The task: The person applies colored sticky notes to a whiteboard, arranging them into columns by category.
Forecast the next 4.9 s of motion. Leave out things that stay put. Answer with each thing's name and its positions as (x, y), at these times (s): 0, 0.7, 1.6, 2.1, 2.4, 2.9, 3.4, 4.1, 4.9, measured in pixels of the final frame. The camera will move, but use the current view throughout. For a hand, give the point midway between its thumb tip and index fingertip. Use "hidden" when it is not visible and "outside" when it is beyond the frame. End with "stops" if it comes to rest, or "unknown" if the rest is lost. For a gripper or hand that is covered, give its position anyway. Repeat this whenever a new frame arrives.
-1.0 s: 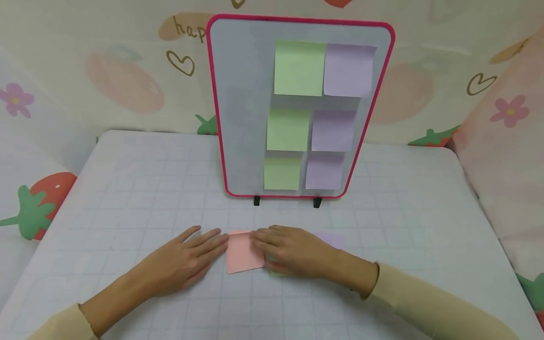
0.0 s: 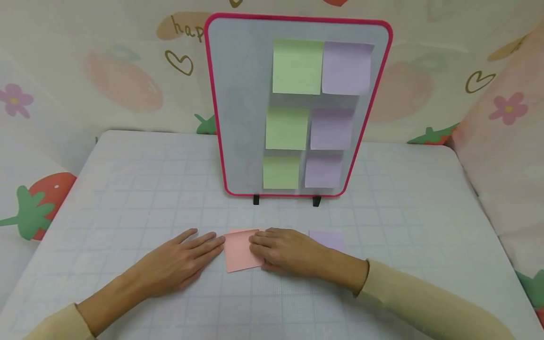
pink sticky note: (243, 251) (243, 251) (242, 247) (242, 242) (242, 241) (241, 240) (241, 240) (241, 240) (240, 231)
right hand: (256, 249) (258, 250) (260, 247) (256, 240) (255, 239) (256, 240) (257, 240) (256, 240) (254, 224)

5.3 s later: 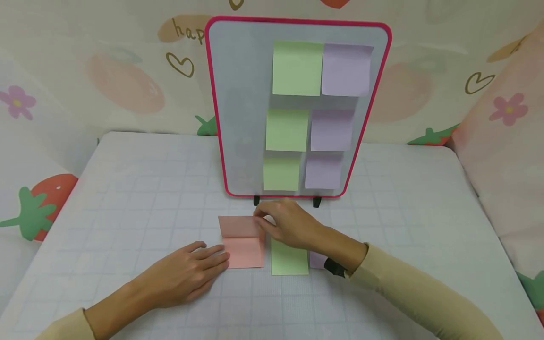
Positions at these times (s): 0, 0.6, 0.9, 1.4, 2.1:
pink sticky note: (240, 227) (239, 205) (235, 184) (236, 137) (239, 90)
left hand: (223, 265) (223, 265) (224, 265) (224, 265) (223, 219)
right hand: (254, 219) (254, 205) (254, 188) (256, 147) (257, 104)

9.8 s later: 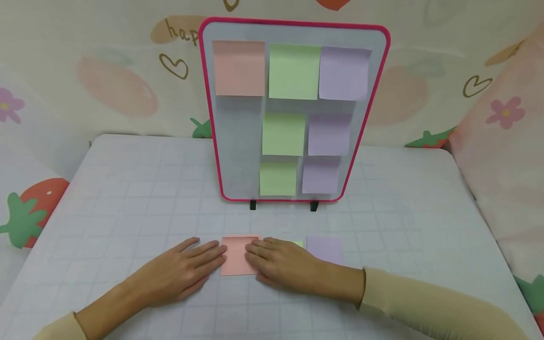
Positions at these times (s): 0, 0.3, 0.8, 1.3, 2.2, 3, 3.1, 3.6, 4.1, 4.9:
pink sticky note: (241, 256) (241, 256) (241, 256) (241, 256) (241, 256) (239, 254) (239, 253) (237, 250) (237, 249) (238, 241)
right hand: (251, 258) (252, 258) (252, 258) (252, 259) (253, 259) (254, 255) (254, 255) (249, 248) (249, 247) (252, 237)

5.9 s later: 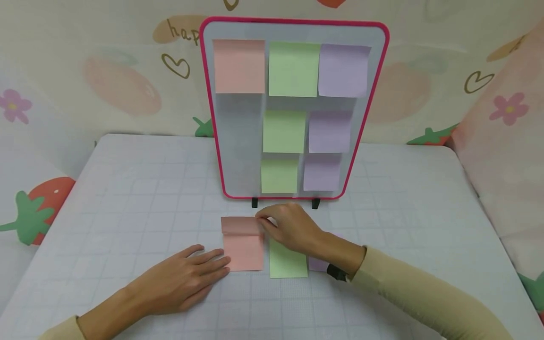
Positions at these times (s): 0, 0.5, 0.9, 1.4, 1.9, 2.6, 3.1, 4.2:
pink sticky note: (241, 226) (235, 202) (232, 180) (232, 158) (233, 139) (236, 128) stops
left hand: (222, 270) (221, 271) (221, 271) (221, 271) (224, 270) (224, 259) (218, 185) (216, 135)
right hand: (255, 217) (254, 203) (252, 183) (251, 164) (250, 147) (253, 139) stops

